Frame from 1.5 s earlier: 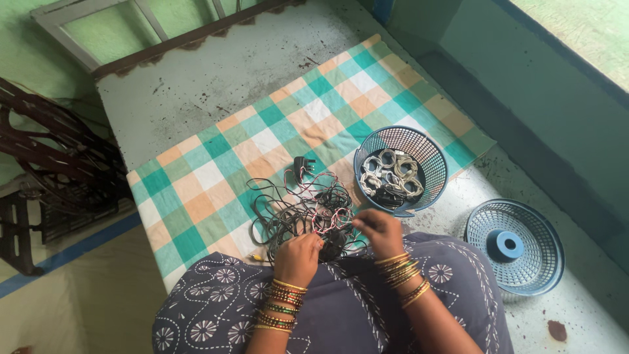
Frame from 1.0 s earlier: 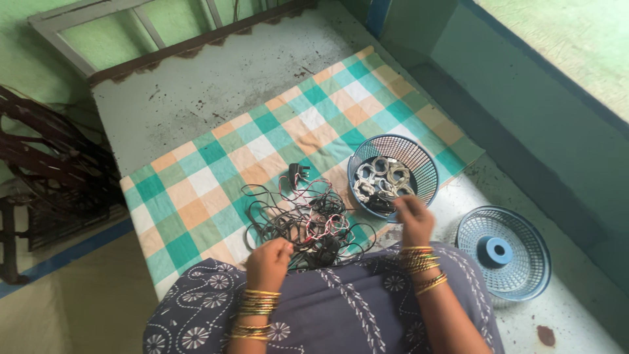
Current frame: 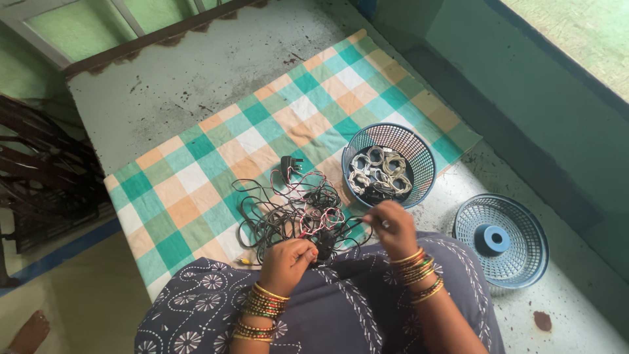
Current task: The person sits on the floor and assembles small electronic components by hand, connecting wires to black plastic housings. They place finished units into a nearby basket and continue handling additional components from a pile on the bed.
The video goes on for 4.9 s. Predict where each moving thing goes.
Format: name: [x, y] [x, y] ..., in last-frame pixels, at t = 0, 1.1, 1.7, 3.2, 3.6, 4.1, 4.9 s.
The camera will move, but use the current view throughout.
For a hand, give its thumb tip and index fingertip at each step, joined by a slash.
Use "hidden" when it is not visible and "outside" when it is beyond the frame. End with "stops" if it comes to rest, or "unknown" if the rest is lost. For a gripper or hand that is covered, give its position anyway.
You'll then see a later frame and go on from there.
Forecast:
black power adapter with cord: [324, 244] hidden [336, 246] [321, 244] [284, 246] [243, 248] [236, 250]
left hand: [314, 250]/[313, 252] [324, 256]/[319, 257] [320, 244]/[314, 243] [292, 229]/[297, 232] [255, 232]/[256, 233] [325, 252]/[327, 239] [321, 251]/[318, 254]
right hand: [364, 217]/[371, 216] [326, 255]/[330, 250] [380, 206]/[384, 207] [439, 227]/[448, 231] [383, 222]/[386, 226] [330, 250]/[339, 249] [349, 222]/[359, 219]

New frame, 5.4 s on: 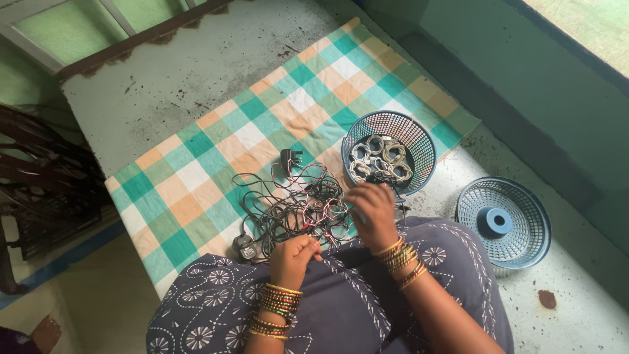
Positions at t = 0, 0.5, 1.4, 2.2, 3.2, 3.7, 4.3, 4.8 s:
black power adapter with cord: [246, 247] [251, 247] hidden [383, 220] hidden hidden hidden hidden
left hand: [315, 241]/[319, 250] [320, 242]/[322, 238] [303, 246]/[315, 240] [338, 250]/[338, 236] [335, 258]/[334, 256] [332, 246]/[330, 243] [317, 246]/[324, 246] [322, 244]/[327, 243]
right hand: [348, 209]/[344, 202] [329, 243]/[338, 241] [365, 265]/[381, 260] [388, 235]/[393, 237] [333, 266]/[343, 261] [345, 255]/[358, 250] [384, 192]/[386, 194] [329, 239]/[332, 231]

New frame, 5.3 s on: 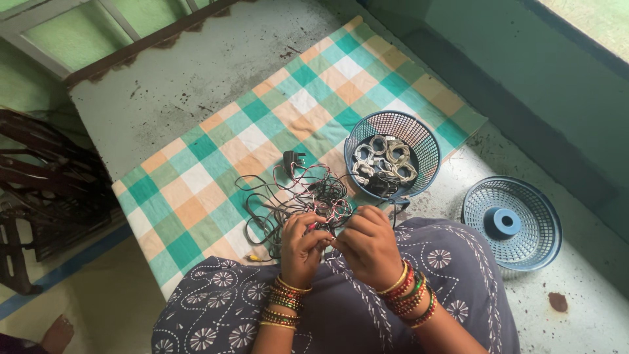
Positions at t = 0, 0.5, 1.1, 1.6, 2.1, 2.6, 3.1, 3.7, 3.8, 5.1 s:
black power adapter with cord: hidden hidden [305, 279] [309, 272] [326, 238] [314, 238] [286, 225] [288, 228] [289, 228] [327, 242]
left hand: [332, 241]/[328, 237] [322, 235]/[324, 237] [314, 253]/[324, 260] [305, 234]/[312, 228] [314, 252]/[321, 220] [328, 247]/[316, 223] [279, 228]/[275, 209] [280, 222]/[280, 211] [282, 222]/[282, 212] [333, 244]/[333, 232]
right hand: [332, 244]/[342, 242] [345, 242]/[356, 241] [352, 213]/[356, 213] [326, 241]/[324, 235] [337, 223]/[336, 223] [322, 247]/[318, 248] [309, 251]/[314, 249] [319, 251]/[320, 245] [325, 251]/[324, 246] [341, 247]/[354, 242]

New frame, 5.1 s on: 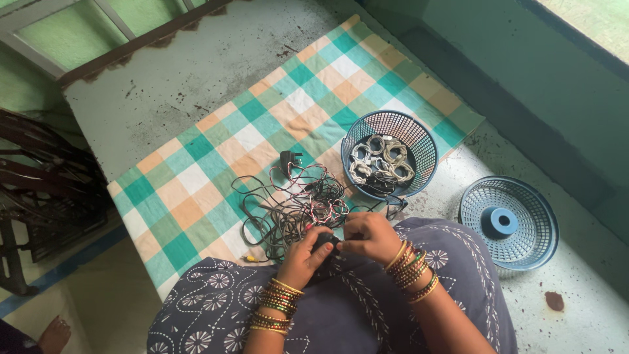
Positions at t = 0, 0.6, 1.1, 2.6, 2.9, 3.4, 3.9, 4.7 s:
black power adapter with cord: [325, 243] [325, 244] [314, 245] [286, 242] [284, 240] [286, 240] [295, 236] [295, 236]
left hand: [331, 245]/[331, 232] [318, 242]/[327, 230] [305, 232]/[311, 225] [268, 232]/[273, 224] [265, 237]/[269, 222] [264, 230]/[275, 221] [263, 229]/[286, 216] [299, 233]/[295, 217]
right hand: [339, 248]/[352, 242] [334, 236]/[336, 231] [321, 245]/[318, 236] [304, 250]/[308, 262] [304, 249]/[305, 251] [306, 251]/[298, 245] [307, 253]/[316, 257] [316, 241]/[323, 242]

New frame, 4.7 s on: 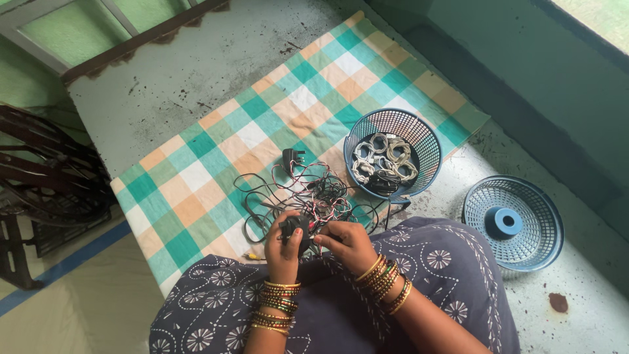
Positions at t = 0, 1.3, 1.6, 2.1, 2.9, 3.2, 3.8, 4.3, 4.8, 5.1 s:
black power adapter with cord: [295, 234] [309, 231] [304, 235] [300, 241] [313, 234] [310, 237] [299, 245] [292, 245] [290, 246] [284, 247]
left hand: [299, 230]/[295, 214] [299, 231]/[298, 214] [289, 235]/[300, 215] [282, 229]/[297, 220] [301, 228]/[306, 216] [313, 236]/[313, 223] [287, 228]/[303, 223] [275, 229]/[295, 225] [282, 234]/[295, 229] [272, 229]/[294, 230]
right hand: [316, 238]/[324, 240] [322, 224]/[324, 236] [318, 231]/[323, 240] [315, 240]/[318, 247] [323, 232]/[332, 240] [316, 245]/[331, 246] [316, 239]/[318, 236] [307, 241]/[308, 235] [307, 245]/[310, 238] [303, 253]/[307, 246]

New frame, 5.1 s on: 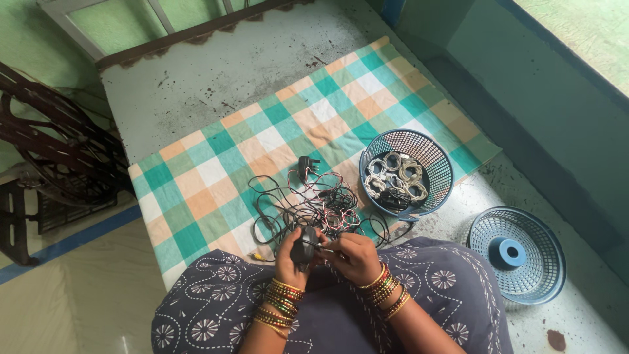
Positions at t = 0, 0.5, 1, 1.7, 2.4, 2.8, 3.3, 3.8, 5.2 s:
black power adapter with cord: [305, 247] [305, 245] [316, 240] [317, 231] [321, 232] [323, 235] [304, 230] [307, 233] [323, 236]
left hand: [294, 229]/[315, 232] [295, 231]/[312, 228] [322, 238]/[323, 226] [316, 236]/[309, 213] [310, 229]/[316, 218] [330, 237]/[318, 223] [295, 225]/[302, 229] [298, 224]/[303, 233] [323, 234]/[321, 231]
right hand: [323, 255]/[328, 248] [317, 256]/[317, 243] [326, 248]/[328, 239] [337, 241]/[338, 249] [334, 236]/[327, 242] [332, 237]/[331, 242] [320, 246]/[320, 251] [319, 249]/[321, 248] [329, 239]/[329, 241]

